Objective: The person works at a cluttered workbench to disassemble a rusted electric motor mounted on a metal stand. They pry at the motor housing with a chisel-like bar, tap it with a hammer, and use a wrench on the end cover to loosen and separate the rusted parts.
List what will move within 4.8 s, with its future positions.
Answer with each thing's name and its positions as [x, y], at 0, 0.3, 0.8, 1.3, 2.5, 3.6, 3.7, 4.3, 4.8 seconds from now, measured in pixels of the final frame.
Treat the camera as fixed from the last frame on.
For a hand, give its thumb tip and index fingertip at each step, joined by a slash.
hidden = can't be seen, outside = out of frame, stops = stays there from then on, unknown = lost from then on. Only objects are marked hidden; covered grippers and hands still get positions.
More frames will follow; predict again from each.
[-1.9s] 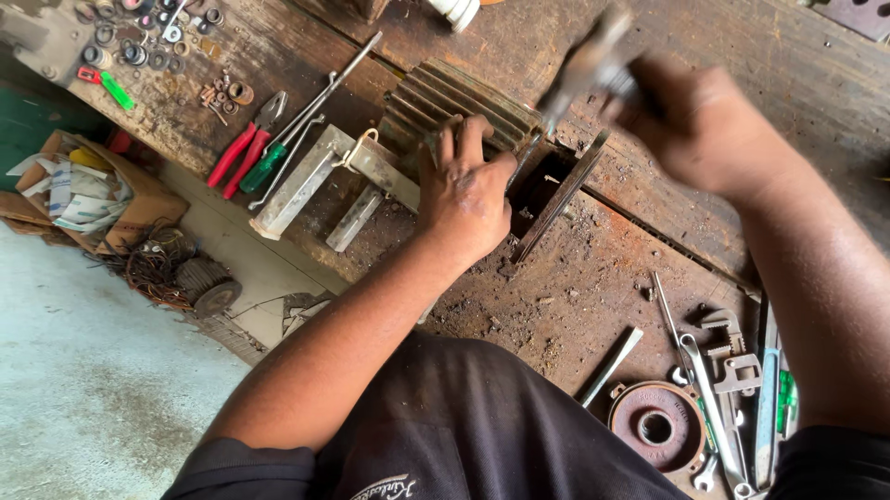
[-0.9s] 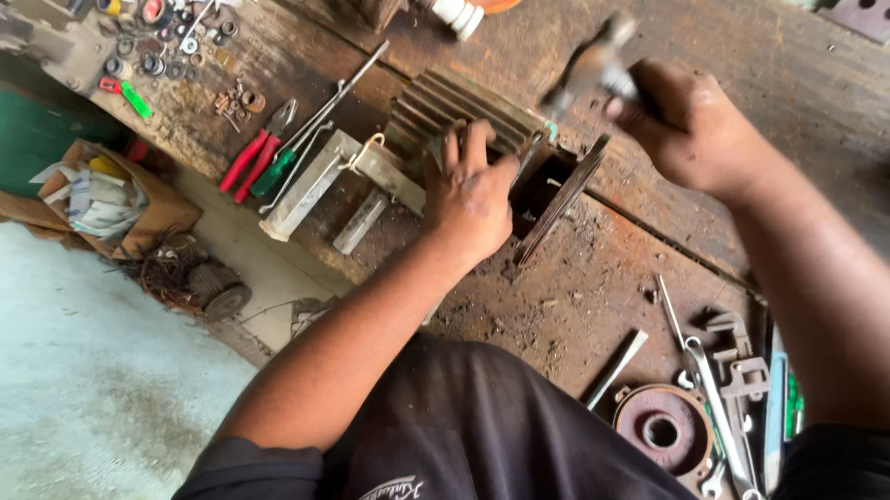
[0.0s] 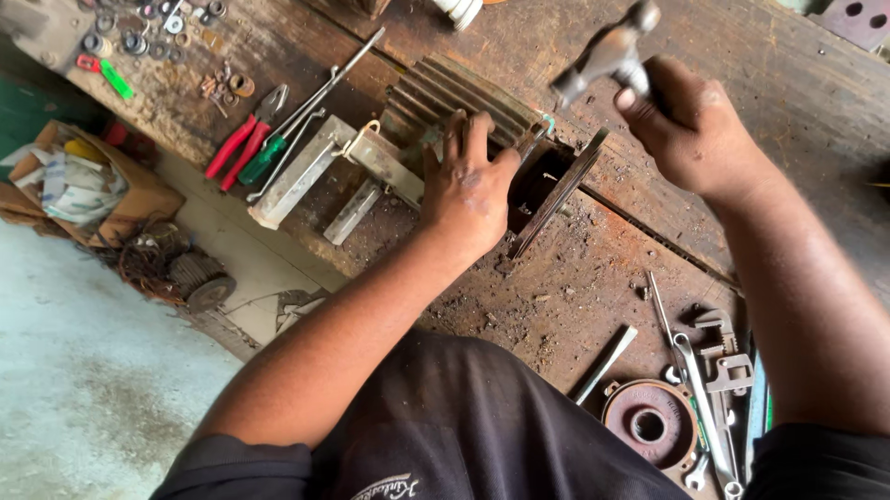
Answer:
ball-peen hammer: [633, 78] [620, 98] [639, 73] [627, 81] [612, 97] [628, 60] [605, 93] [675, 84] [671, 218]
small open-ended spanner: [527, 149] [526, 148] [526, 144] [525, 146] [524, 147] [526, 149] [527, 152] [519, 148] [509, 161]
left hand: [491, 188]/[498, 175] [491, 189]/[501, 172] [494, 183]/[500, 175] [493, 185]/[497, 172] [491, 189]/[493, 175] [492, 186]/[497, 175] [500, 179]/[496, 177] [484, 180]/[491, 163] [506, 176]/[491, 150]
right hand: [621, 99]/[633, 112] [613, 124]/[634, 137] [622, 91]/[641, 107] [623, 108]/[642, 120] [602, 120]/[623, 134] [621, 80]/[627, 93] [597, 109]/[617, 122] [660, 100]/[657, 105] [658, 222]/[651, 227]

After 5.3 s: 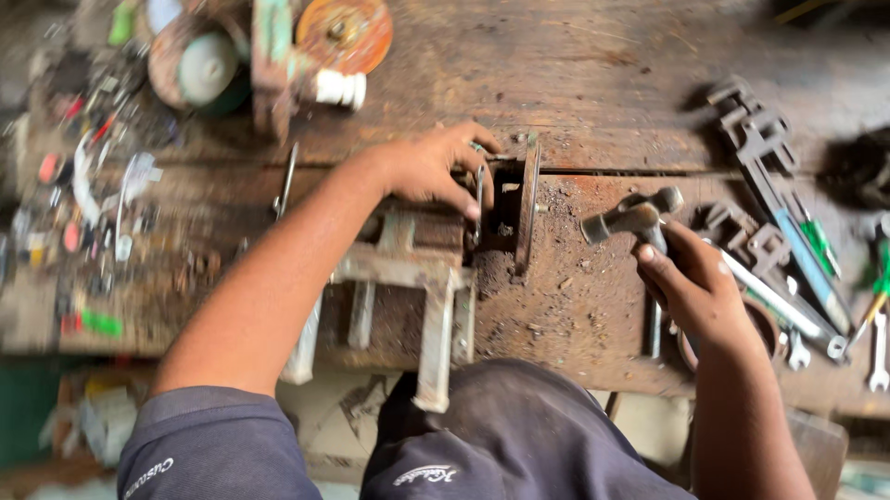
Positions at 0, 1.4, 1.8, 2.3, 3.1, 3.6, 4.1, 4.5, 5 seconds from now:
ball-peen hammer: [654, 246] [600, 306] stops
small open-ended spanner: [480, 199] [497, 211] [496, 212] [490, 213] [461, 213] [464, 219] [462, 227] [458, 221] [452, 226]
left hand: [473, 220]/[488, 203] [502, 210]/[521, 199] [503, 200]/[523, 191] [498, 208]/[512, 198] [476, 192]/[479, 181] [477, 179]/[473, 188] [477, 187]/[464, 203] [484, 213]/[475, 210] [465, 234]/[453, 217]
right hand: [642, 252]/[636, 245] [618, 265]/[628, 274] [488, 276]/[502, 245] [490, 297]/[503, 259] [456, 287]/[470, 254] [457, 292]/[469, 252] [457, 293]/[470, 251] [453, 294]/[467, 251] [451, 300]/[468, 250]

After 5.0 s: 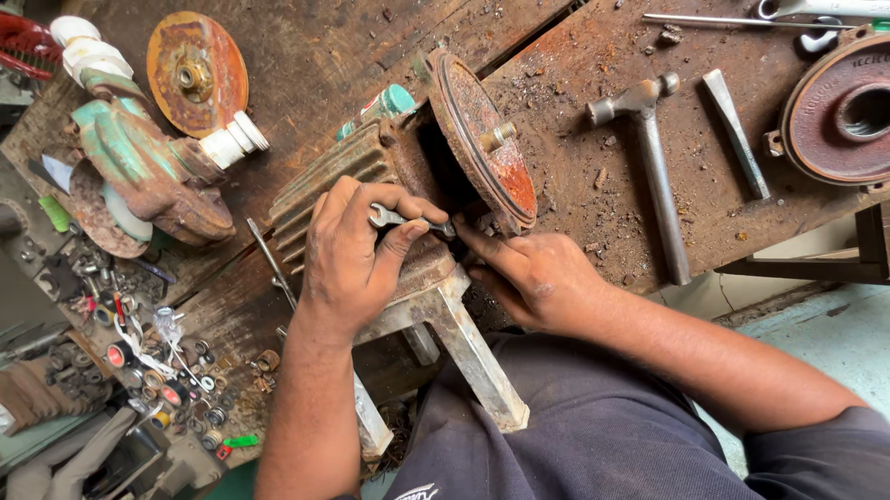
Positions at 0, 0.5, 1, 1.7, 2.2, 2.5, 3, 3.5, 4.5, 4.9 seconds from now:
ball-peen hammer: [656, 167] [656, 167] [656, 167] [642, 157] [717, 95] [542, 105] [552, 66] [561, 98] [597, 297] [560, 289]
small open-ended spanner: [410, 222] [407, 225] [403, 217] [405, 215] [456, 189] [495, 173] [491, 183] [504, 189] [410, 204] [387, 213]
left hand: [430, 223]/[406, 209] [431, 238]/[415, 211] [428, 238]/[447, 215] [431, 240]/[444, 213] [464, 231]/[475, 202] [489, 223]/[489, 195] [502, 226]/[512, 194] [508, 234]/[514, 200] [435, 220]/[436, 192] [417, 233]/[417, 207]
right hand: [478, 280]/[458, 220] [479, 278]/[456, 219] [553, 270]/[533, 241] [633, 196]/[668, 174] [702, 201]/[722, 134] [531, 180]/[594, 123] [562, 142]/[602, 78] [591, 151]/[633, 110] [592, 325]/[609, 299] [560, 317]/[571, 288]

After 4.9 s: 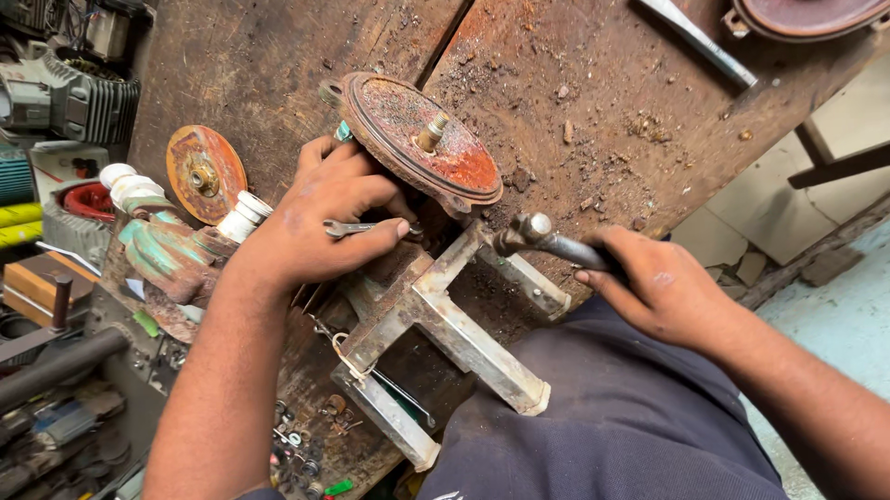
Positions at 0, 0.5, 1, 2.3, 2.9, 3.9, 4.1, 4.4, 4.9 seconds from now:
ball-peen hammer: [576, 251] [597, 246] [670, 54] [668, 31] stops
small open-ended spanner: [364, 228] [313, 238] [319, 353] [528, 342] [646, 107] [717, 110] [732, 110] [808, 148] outside
flat steel chisel: [698, 37] [698, 37] [698, 37] [698, 37] hidden outside outside outside outside
left hand: [398, 238]/[392, 214] [342, 201]/[346, 201] [288, 331]/[347, 314] [530, 288]/[508, 286] [655, 84]/[643, 111] [729, 89]/[697, 65] [764, 162]/[723, 113] [767, 157]/[765, 151] [694, 18]/outside
right hand: [584, 280]/[586, 246] [607, 275]/[619, 244] [708, 97]/[699, 40] unknown

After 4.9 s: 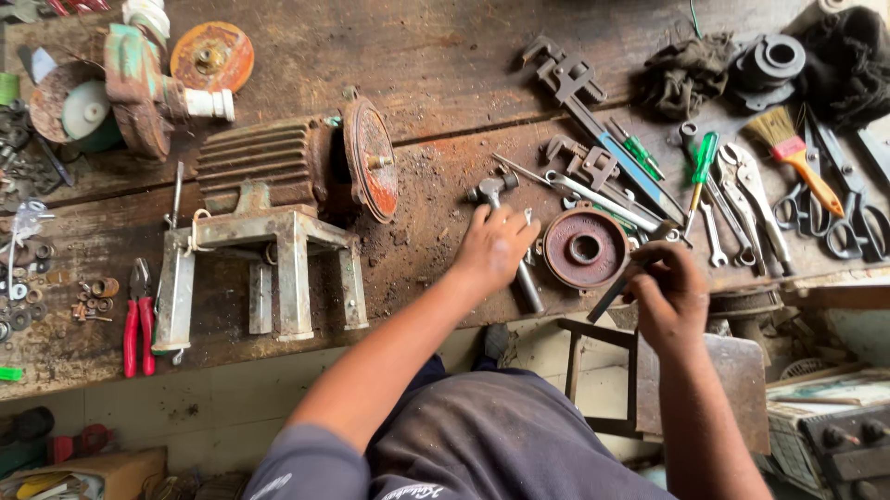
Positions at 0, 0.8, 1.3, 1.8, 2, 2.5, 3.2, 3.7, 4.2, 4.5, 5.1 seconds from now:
ball-peen hammer: [512, 247] [502, 223] [531, 212] [536, 168] [509, 151] [509, 132] [512, 133] [484, 136] [481, 138] [482, 139] [482, 129]
flat steel chisel: [626, 276] [331, 217] [322, 134] [319, 133] [327, 136] [336, 141] [350, 139] [355, 139] [342, 138] [340, 142] [351, 147]
left hand: [520, 242]/[535, 231] [326, 213]/[341, 209] [323, 133]/[328, 103] [326, 132]/[330, 120] [336, 149]/[336, 141] [344, 165]/[331, 148] [352, 170]/[344, 157] [357, 174]/[349, 151] [350, 169]/[336, 150] [347, 170]/[335, 150] [356, 172]/[340, 154]
right hand: [636, 275]/[639, 253] [488, 257]/[499, 228] [515, 235]/[512, 226] [517, 181]/[515, 182] [490, 162]/[490, 162] [475, 142]/[488, 150] [477, 145]/[487, 149] [447, 149]/[459, 147] [445, 151]/[456, 148] [442, 151]/[457, 149] [441, 143]/[456, 142]

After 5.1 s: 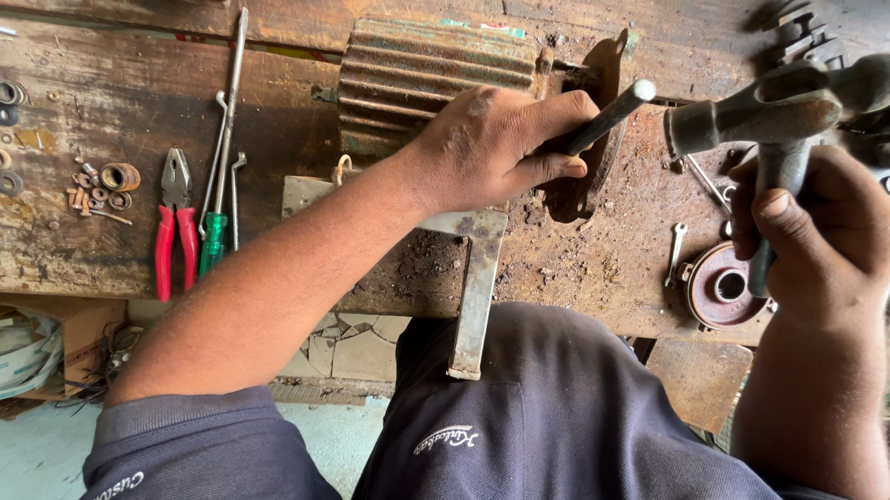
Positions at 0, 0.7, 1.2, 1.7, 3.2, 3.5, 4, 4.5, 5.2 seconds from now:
ball-peen hammer: [782, 167] [818, 141] [811, 123] [850, 91] outside outside outside outside hidden
flat steel chisel: [597, 128] [599, 106] [598, 105] [602, 117] [598, 112] [598, 117] [620, 141] [619, 131] [619, 128]
left hand: [589, 168]/[575, 132] [588, 166]/[573, 127] [593, 159]/[576, 121] [583, 168]/[578, 124] [593, 159]/[579, 129] [593, 163]/[578, 130] [606, 168]/[609, 145] [597, 174]/[609, 139] [601, 170]/[602, 134]
right hand: [771, 198]/[753, 181] [808, 177]/[796, 156] [799, 159]/[785, 137] [852, 136]/[842, 116] outside [871, 6]/outside outside/[887, 6] outside outside

